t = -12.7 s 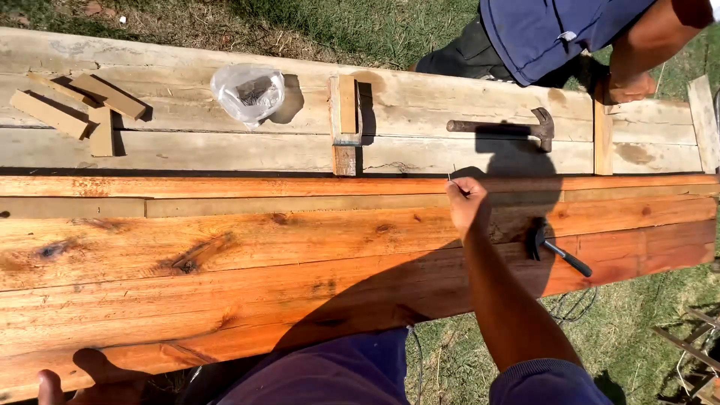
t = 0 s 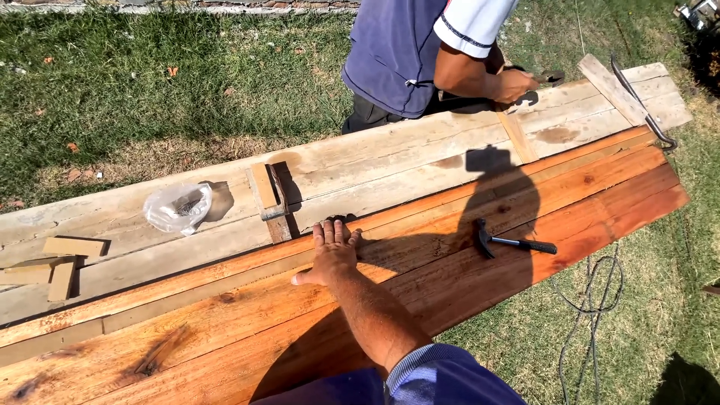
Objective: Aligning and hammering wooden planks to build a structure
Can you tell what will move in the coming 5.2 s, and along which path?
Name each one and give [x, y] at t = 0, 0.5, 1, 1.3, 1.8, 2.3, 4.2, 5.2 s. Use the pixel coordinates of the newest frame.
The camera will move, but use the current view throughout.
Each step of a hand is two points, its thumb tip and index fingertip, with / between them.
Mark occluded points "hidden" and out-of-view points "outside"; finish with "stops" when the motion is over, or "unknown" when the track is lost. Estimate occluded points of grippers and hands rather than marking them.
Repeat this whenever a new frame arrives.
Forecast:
long varnished wooden plank panel: [101, 377] [103, 381] [129, 371] [126, 374] [114, 381] [125, 373] [110, 386] [124, 374]
right hand: [290, 284]/[320, 229] [291, 285]/[320, 230] [300, 274]/[325, 220] [300, 271]/[325, 222] [299, 275]/[324, 223] [303, 272]/[329, 218] [294, 284]/[323, 228] [304, 273]/[330, 217]

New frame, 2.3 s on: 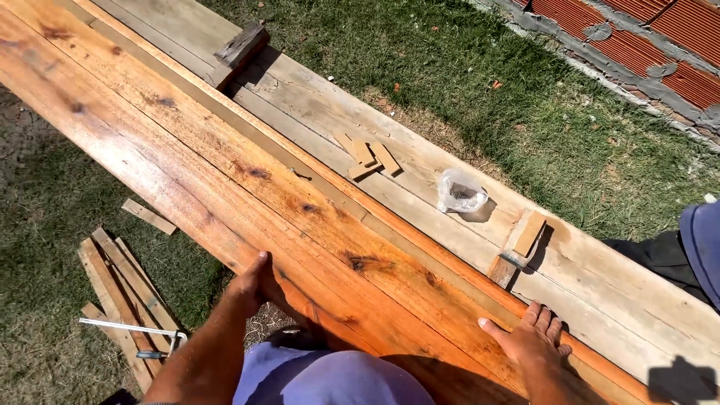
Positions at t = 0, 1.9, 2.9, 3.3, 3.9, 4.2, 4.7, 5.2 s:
left hand: [265, 252]/[269, 268] [271, 231]/[275, 245] [267, 253]/[268, 268] [269, 256]/[270, 275] [272, 256]/[266, 276] [271, 259]/[266, 276] [271, 260]/[266, 277] [269, 266]/[261, 281]
right hand: [481, 317]/[541, 303] [474, 321]/[533, 307] [479, 318]/[541, 303] [436, 266]/[438, 242] [391, 201]/[404, 188] [390, 202]/[404, 191] stops

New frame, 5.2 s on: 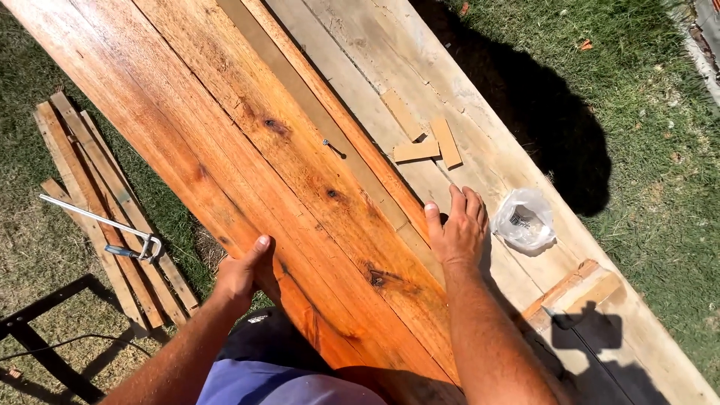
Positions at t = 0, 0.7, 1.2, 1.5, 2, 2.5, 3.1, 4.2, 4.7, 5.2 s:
left hand: [267, 239]/[254, 244] [269, 241]/[267, 252] [268, 243]/[268, 251] [268, 243]/[268, 248] [262, 242]/[262, 253] [197, 213]/[208, 235] [185, 156]/[191, 187] [189, 157]/[197, 186] stops

